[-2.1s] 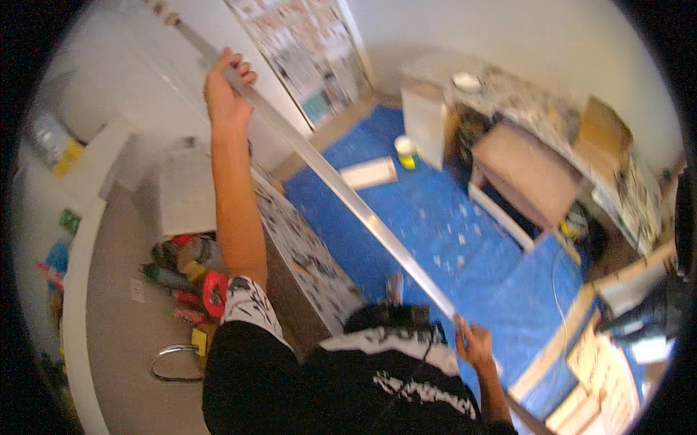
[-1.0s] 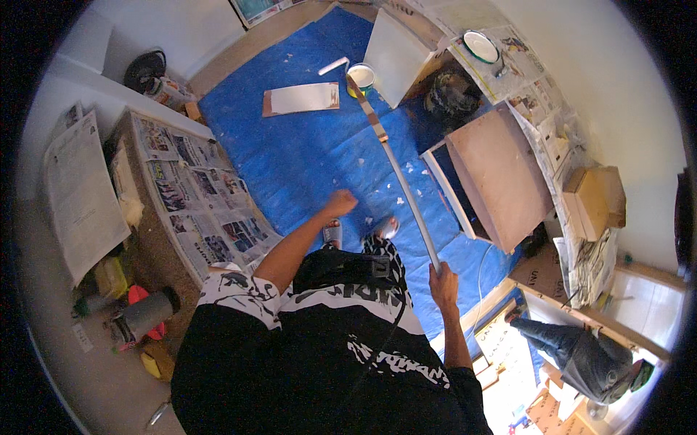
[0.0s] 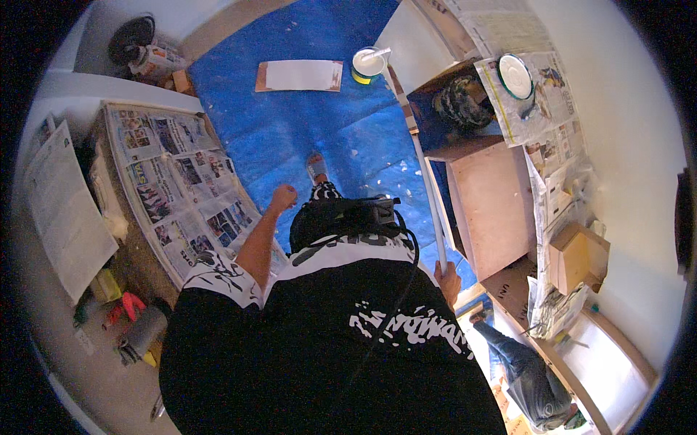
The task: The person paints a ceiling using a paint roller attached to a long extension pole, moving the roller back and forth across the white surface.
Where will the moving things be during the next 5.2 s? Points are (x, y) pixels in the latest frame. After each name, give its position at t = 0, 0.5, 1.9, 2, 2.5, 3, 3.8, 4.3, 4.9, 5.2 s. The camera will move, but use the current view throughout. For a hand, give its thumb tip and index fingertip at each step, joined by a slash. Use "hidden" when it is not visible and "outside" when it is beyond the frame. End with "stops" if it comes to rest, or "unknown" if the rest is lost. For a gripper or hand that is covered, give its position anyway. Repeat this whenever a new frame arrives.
paint roller on extension pole: (420, 156) (397, 141) (366, 169) (352, 164) (300, 141) (294, 154) (311, 170) (323, 177) (358, 139) (351, 112)
left hand: (297, 193)/(298, 193) (289, 181)/(289, 182) (258, 231)/(257, 231) (252, 238)/(251, 239) (221, 212)/(221, 213) (218, 206)/(218, 205) (226, 230)/(226, 228) (234, 232)/(232, 230) (265, 220)/(265, 214) (280, 176)/(280, 175)
right hand: (440, 262)/(446, 267) (418, 244)/(426, 238) (392, 277)/(400, 263) (380, 265)/(388, 250) (319, 213)/(328, 202) (310, 236)/(320, 226) (326, 255)/(332, 263) (349, 269)/(356, 277) (420, 225)/(428, 232) (423, 182)/(433, 187)

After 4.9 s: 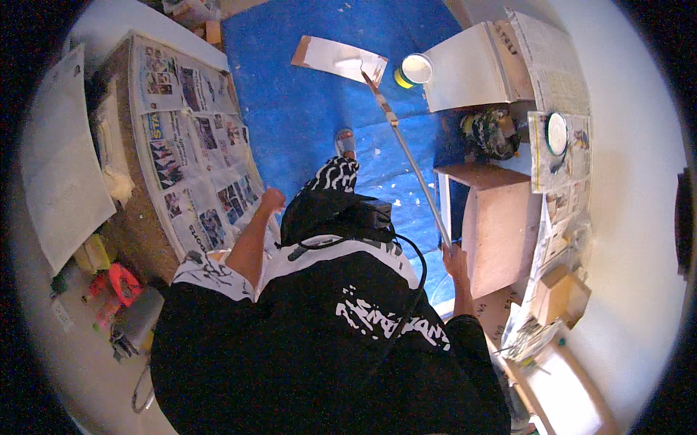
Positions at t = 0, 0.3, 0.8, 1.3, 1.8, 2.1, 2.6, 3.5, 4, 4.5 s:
paint roller on extension pole: (404, 146) (405, 118) (437, 138) (426, 114) (441, 142) (448, 146) (432, 122) (423, 109) (439, 138) (445, 146)
left hand: (282, 203)/(283, 197) (316, 163)/(315, 162) (340, 214)/(340, 215) (347, 249)/(344, 248) (356, 238)/(352, 237) (350, 245)/(347, 244) (351, 240)/(348, 238) (350, 240)/(347, 237) (352, 240)/(349, 240) (348, 237)/(346, 234)
right hand: (446, 243)/(450, 249) (459, 204)/(464, 210) (490, 217)/(496, 223) (473, 175)/(478, 179) (488, 213)/(493, 220) (497, 223)/(501, 231) (483, 191)/(487, 195) (470, 175)/(475, 178) (487, 209)/(491, 216) (492, 219)/(496, 225)

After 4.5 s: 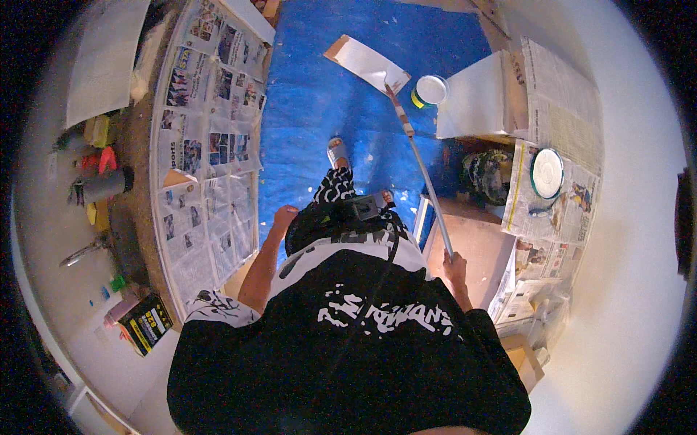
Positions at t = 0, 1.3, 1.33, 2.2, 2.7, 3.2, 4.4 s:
paint roller on extension pole: (419, 157) (422, 155) (420, 152) (410, 121) (410, 130) (411, 140) (395, 182)
left hand: (297, 211)/(298, 208) (299, 215)/(299, 212) (298, 215)/(298, 213) (290, 217)/(290, 215) (295, 216)/(294, 213) (294, 216)/(292, 213) (405, 176)/(405, 176)
right hand: (446, 248)/(451, 258) (449, 244)/(455, 252) (447, 240)/(454, 248) (442, 200)/(448, 208) (441, 217)/(446, 225) (440, 226)/(445, 234) (319, 311)/(318, 322)

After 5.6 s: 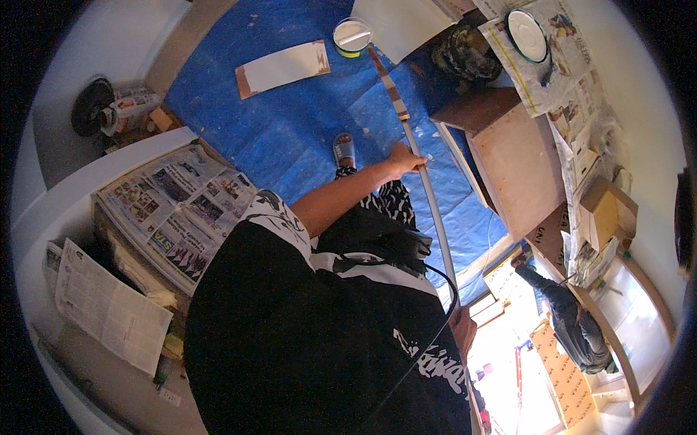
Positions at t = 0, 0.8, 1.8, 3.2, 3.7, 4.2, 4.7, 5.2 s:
paint roller on extension pole: (419, 161) (358, 150) (394, 127) (387, 105) (362, 83) (373, 84) (375, 77) (383, 86)
left hand: (425, 160)/(421, 161) (369, 146)/(365, 148) (377, 248)/(375, 248) (379, 246)/(376, 242) (352, 139)/(347, 137) (341, 203)/(341, 203) (376, 217)/(373, 216) (378, 221)/(373, 220)
right hand: (453, 307)/(458, 317) (431, 256)/(438, 260) (475, 180)/(482, 185) (441, 137)/(450, 141) (446, 121)/(451, 119) (456, 124)/(459, 119) (461, 120)/(468, 119) (462, 127)/(466, 122)

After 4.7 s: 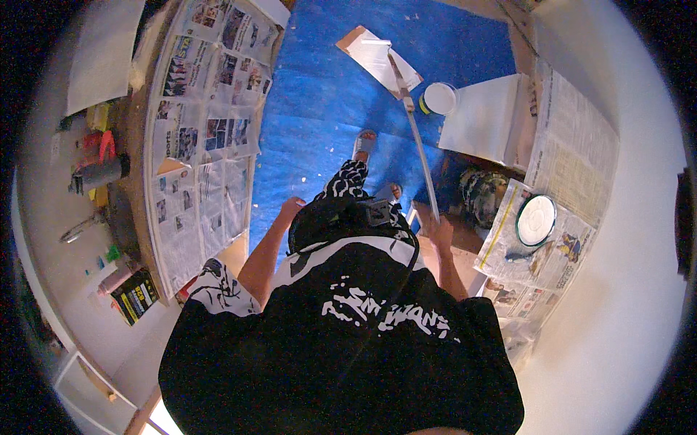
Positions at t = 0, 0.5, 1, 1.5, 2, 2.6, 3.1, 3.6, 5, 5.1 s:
paint roller on extension pole: (416, 130) (413, 142) (414, 135) (411, 141) (413, 136) (413, 150) (416, 158) (414, 123) (416, 153) (417, 156)
right hand: (429, 216)/(434, 222) (425, 223)/(431, 224) (430, 219)/(433, 223) (422, 221)/(429, 228) (429, 219)/(434, 226) (429, 231)/(433, 236) (433, 241)/(437, 247) (432, 197)/(439, 205) (429, 235)/(433, 243) (432, 239)/(435, 246)

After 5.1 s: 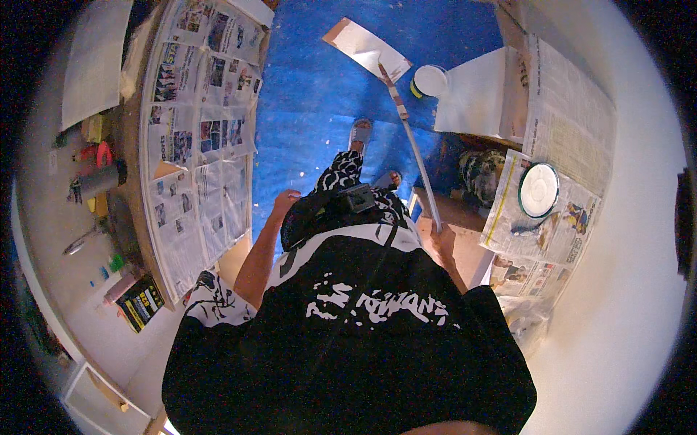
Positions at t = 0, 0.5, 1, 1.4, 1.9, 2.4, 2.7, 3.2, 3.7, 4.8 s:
paint roller on extension pole: (411, 137) (415, 132) (411, 114) (414, 131) (402, 97) (411, 138) (403, 101) (412, 141) (419, 170) (274, 280)
left hand: (297, 199)/(298, 194) (290, 204)/(290, 199) (293, 207)/(293, 203) (296, 203)/(297, 198) (290, 212)/(291, 207) (296, 203)/(296, 198) (291, 203)/(291, 199) (298, 204)/(297, 201) (302, 215)/(299, 209) (292, 253)/(287, 258)
right hand: (434, 220)/(438, 228) (441, 211)/(447, 219) (440, 190)/(446, 197) (441, 213)/(446, 217) (431, 161)/(438, 170) (435, 215)/(443, 221) (425, 163)/(434, 170) (437, 217)/(442, 223) (456, 222)/(467, 221) (226, 279)/(222, 262)

